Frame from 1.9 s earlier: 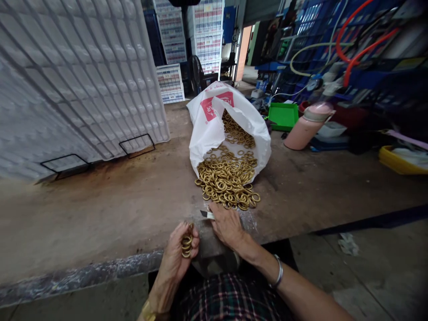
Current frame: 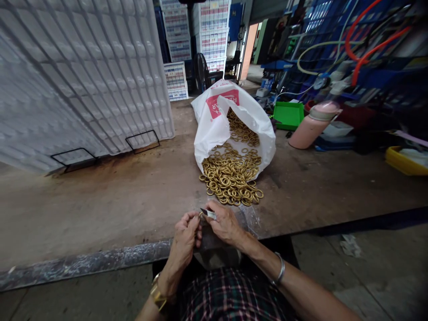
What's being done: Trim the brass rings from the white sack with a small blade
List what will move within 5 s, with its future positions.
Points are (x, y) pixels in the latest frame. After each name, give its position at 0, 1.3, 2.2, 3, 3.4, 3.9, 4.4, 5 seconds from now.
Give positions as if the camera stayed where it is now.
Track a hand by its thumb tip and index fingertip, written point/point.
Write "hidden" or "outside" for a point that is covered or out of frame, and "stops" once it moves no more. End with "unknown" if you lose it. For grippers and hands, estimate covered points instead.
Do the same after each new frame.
bunch of brass rings: (197, 235) (196, 239) (198, 245) (174, 236) (185, 235) hidden hidden (193, 240)
left hand: (200, 214)/(199, 215) (199, 217)/(200, 224) (200, 223)/(202, 233) (177, 218)/(176, 222) (188, 215)/(188, 217) (198, 212)/(199, 219) (200, 215)/(201, 220) (197, 218)/(198, 224)

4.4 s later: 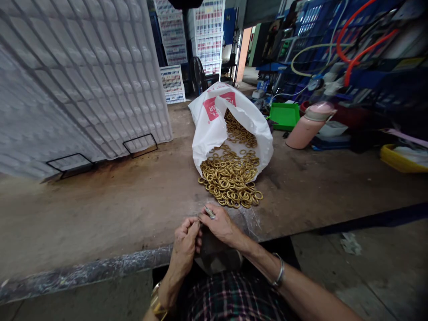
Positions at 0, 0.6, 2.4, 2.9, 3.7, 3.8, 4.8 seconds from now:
small blade with white handle: (209, 213) (210, 212) (221, 189) (219, 202) (214, 204) (214, 205) (210, 208)
bunch of brass rings: hidden (193, 246) hidden hidden (192, 222) (192, 223) (197, 238)
brass ring: hidden hidden hidden (205, 206) (202, 212) (202, 213) (202, 219)
right hand: (202, 216)/(204, 220) (204, 211)/(203, 219) (228, 192)/(220, 188) (211, 204)/(211, 209) (206, 206)/(209, 218) (205, 206)/(207, 217) (205, 213)/(207, 217)

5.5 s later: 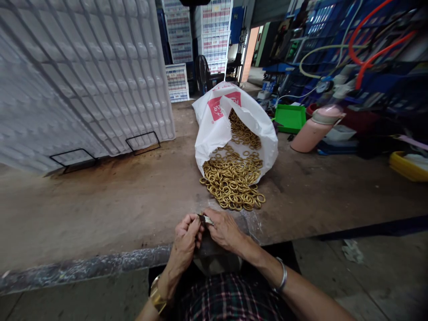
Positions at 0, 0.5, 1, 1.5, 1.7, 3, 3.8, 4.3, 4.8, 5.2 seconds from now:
small blade with white handle: (207, 219) (207, 212) (208, 193) (216, 194) (216, 198) (210, 204) (205, 213) (207, 208) (202, 210) (210, 205)
bunch of brass rings: hidden hidden (189, 242) (192, 235) (196, 226) (199, 229) (190, 221) (185, 237) (182, 236) (182, 225)
brass ring: hidden hidden hidden (208, 191) (202, 196) (203, 211) (199, 211) (187, 219) hidden hidden
brass ring: hidden hidden hidden hidden hidden hidden (201, 206) (201, 206) (201, 212) (200, 217)
left hand: (200, 217)/(200, 224) (201, 223)/(202, 231) (193, 223)/(195, 221) (199, 218)/(197, 216) (199, 206)/(199, 205) (203, 209)/(203, 212) (201, 211)/(201, 218) (186, 217)/(189, 224) (187, 222)/(187, 219) (195, 219)/(193, 214)
right hand: (210, 224)/(205, 223) (213, 218)/(209, 216) (216, 194)/(213, 192) (212, 193)/(209, 195) (208, 194)/(205, 198) (203, 203)/(207, 212) (211, 218)/(205, 214) (211, 211)/(209, 205) (207, 213)/(206, 205) (204, 211)/(204, 214)

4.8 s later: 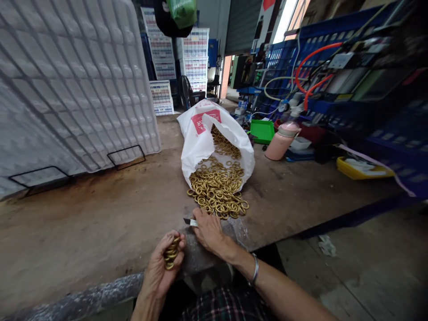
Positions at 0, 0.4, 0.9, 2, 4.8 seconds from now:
small blade with white handle: (191, 223) (198, 217) (198, 218) (198, 226) (203, 224)
bunch of brass rings: (171, 253) (171, 242) (175, 243) (179, 257) hidden
left hand: (176, 237)/(176, 235) (184, 233)/(182, 228) (186, 235)/(189, 236) (184, 234)/(185, 239) unknown
right hand: (196, 225)/(195, 218) (193, 224)/(193, 226) (189, 224)/(193, 232) (193, 227)/(191, 233) (213, 225)/(205, 219)

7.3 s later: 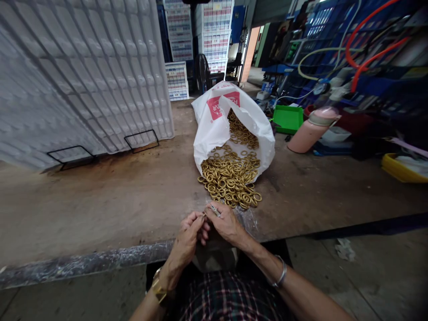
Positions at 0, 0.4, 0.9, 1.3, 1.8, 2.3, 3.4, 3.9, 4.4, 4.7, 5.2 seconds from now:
small blade with white handle: (215, 211) (208, 217) (204, 218) (195, 194) (192, 189) (198, 204) (204, 210) (202, 216) (202, 210) (201, 210) (205, 206)
brass ring: (204, 215) (203, 215) (198, 218) (195, 227) (183, 232) hidden hidden hidden hidden hidden hidden
brass ring: hidden hidden hidden hidden hidden (192, 206) (191, 214) (191, 216) (192, 218) (192, 219) (193, 215)
left hand: (204, 216)/(206, 222) (200, 214)/(203, 220) (199, 216)/(200, 224) (193, 222)/(197, 230) (183, 219)/(186, 229) (184, 214)/(184, 215) (192, 212)/(192, 216) (190, 212)/(188, 215) (191, 216)/(193, 224) stops
right hand: (207, 209)/(210, 218) (212, 218)/(205, 216) (210, 219)/(205, 216) (204, 196)/(200, 192) (199, 186)/(199, 185) (199, 206)/(196, 205) (193, 212)/(190, 209) (191, 216)/(189, 215) (194, 212)/(194, 218) (193, 212)/(195, 218) (196, 206)/(196, 213)

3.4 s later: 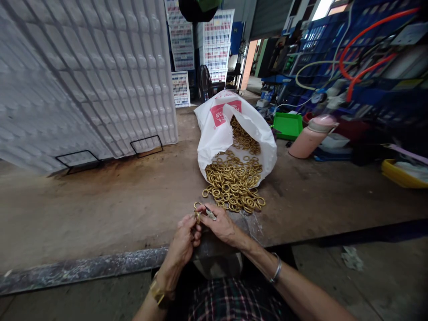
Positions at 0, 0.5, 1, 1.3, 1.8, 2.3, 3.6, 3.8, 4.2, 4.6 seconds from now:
small blade with white handle: (209, 213) (208, 219) (208, 214) (207, 214) (210, 210) (200, 221) (200, 201) (203, 209) (202, 210) (195, 206)
brass ring: (197, 206) (197, 206) (197, 206) (197, 206) (197, 206) (197, 206) (197, 206) (193, 209) (189, 211) (183, 215)
left hand: (199, 215)/(198, 220) (197, 215)/(193, 218) (197, 219)/(199, 228) (198, 219)/(200, 227) (197, 218)/(199, 226) (194, 216)/(194, 223) (186, 217)/(187, 226) (187, 214)/(189, 217) (190, 216)/(192, 221) (184, 219)/(189, 219)
right hand: (199, 215)/(196, 213) (197, 219)/(195, 218) (200, 216)/(200, 221) (198, 215)/(201, 221) (201, 210)/(202, 217) (206, 222)/(201, 220) (206, 200)/(202, 200) (195, 210)/(196, 212) (190, 212)/(196, 217) (185, 211)/(194, 218)

